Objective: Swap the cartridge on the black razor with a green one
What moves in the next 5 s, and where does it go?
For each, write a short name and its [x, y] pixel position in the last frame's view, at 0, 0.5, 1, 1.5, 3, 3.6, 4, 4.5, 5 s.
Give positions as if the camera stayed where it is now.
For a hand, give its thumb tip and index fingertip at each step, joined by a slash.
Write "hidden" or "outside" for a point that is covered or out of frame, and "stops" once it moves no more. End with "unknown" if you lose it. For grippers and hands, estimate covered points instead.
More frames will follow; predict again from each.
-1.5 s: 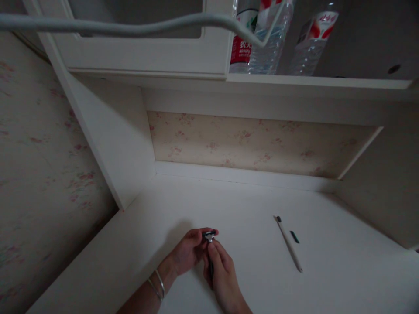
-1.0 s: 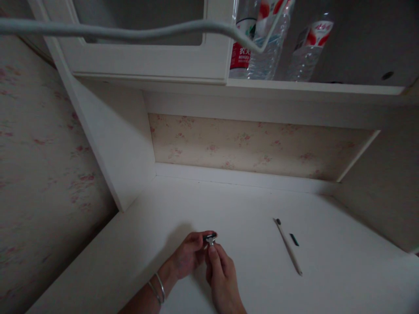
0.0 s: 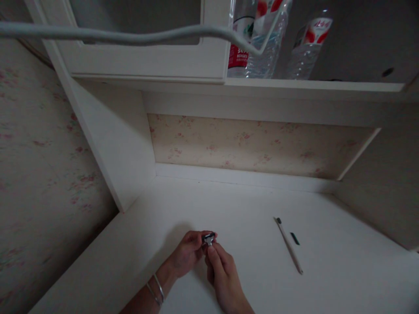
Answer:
black razor handle: [209, 248] [209, 248] [212, 263] [213, 261] [212, 261] [215, 262] stops
green razor cartridge: [208, 236] [207, 237] [208, 232] [210, 235] [208, 232] [207, 228] [208, 230] stops
left hand: [202, 239]/[207, 236] [200, 241]/[201, 242] [202, 232]/[208, 228] [205, 237]/[209, 232] [202, 234]/[207, 228] [200, 228]/[205, 225] [203, 231]/[207, 227] [204, 235]/[209, 227] [202, 237]/[209, 235]
right hand: [209, 246]/[204, 260] [208, 246]/[202, 259] [210, 240]/[204, 252] [211, 242]/[206, 252] [212, 241]/[207, 255] [212, 241]/[207, 252] stops

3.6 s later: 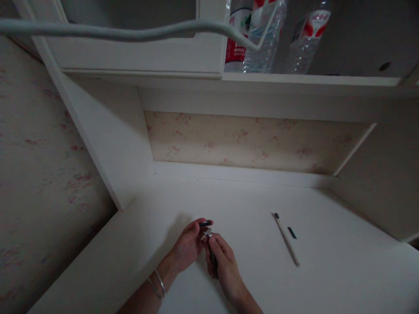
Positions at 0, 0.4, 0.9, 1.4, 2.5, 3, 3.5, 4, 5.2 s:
left hand: [199, 224]/[203, 221] [201, 228]/[205, 223] [203, 231]/[207, 224] [201, 233]/[207, 231] [202, 234]/[208, 227] stops

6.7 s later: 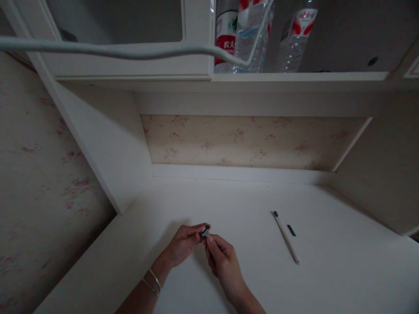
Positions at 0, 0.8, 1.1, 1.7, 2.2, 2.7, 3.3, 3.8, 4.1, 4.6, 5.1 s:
black razor handle: [211, 256] [211, 257] [211, 258] [209, 259] [210, 262] [209, 262] [210, 262] [206, 247] [207, 247] [212, 265] [211, 266]
right hand: [209, 236]/[208, 252] [208, 237]/[206, 253] [207, 238]/[206, 254] [207, 236]/[203, 253] [206, 239]/[203, 252] [205, 239]/[202, 253] [204, 241]/[201, 253] [203, 246]/[201, 259] [205, 243]/[202, 257] [205, 238]/[204, 256] [206, 240]/[201, 253]

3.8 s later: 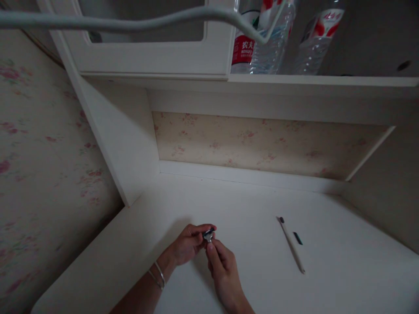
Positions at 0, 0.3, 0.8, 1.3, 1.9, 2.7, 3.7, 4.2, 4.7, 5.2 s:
black razor handle: [211, 246] [212, 245] [216, 264] [216, 265] [214, 258] [218, 265] [216, 241] [214, 253] [213, 247] [269, 231]
green razor cartridge: [208, 233] [208, 232] [207, 233] [206, 235] [208, 232] [207, 236] [208, 226] [211, 225] [209, 223] [261, 217]
left hand: [202, 238]/[208, 228] [202, 237]/[208, 228] [201, 238]/[208, 229] [201, 239]/[208, 233] [202, 236]/[208, 228] [201, 240]/[208, 233] [204, 229]/[210, 221] [208, 226]/[211, 224] [205, 224]/[208, 223] [215, 235]/[215, 224]
right hand: [208, 244]/[205, 257] [210, 242]/[206, 255] [211, 237]/[208, 254] [212, 239]/[205, 251] [211, 237]/[206, 250] [213, 239]/[209, 253] [212, 235]/[205, 235] [216, 231]/[205, 236] [207, 238]/[207, 229] [267, 231]/[265, 231]

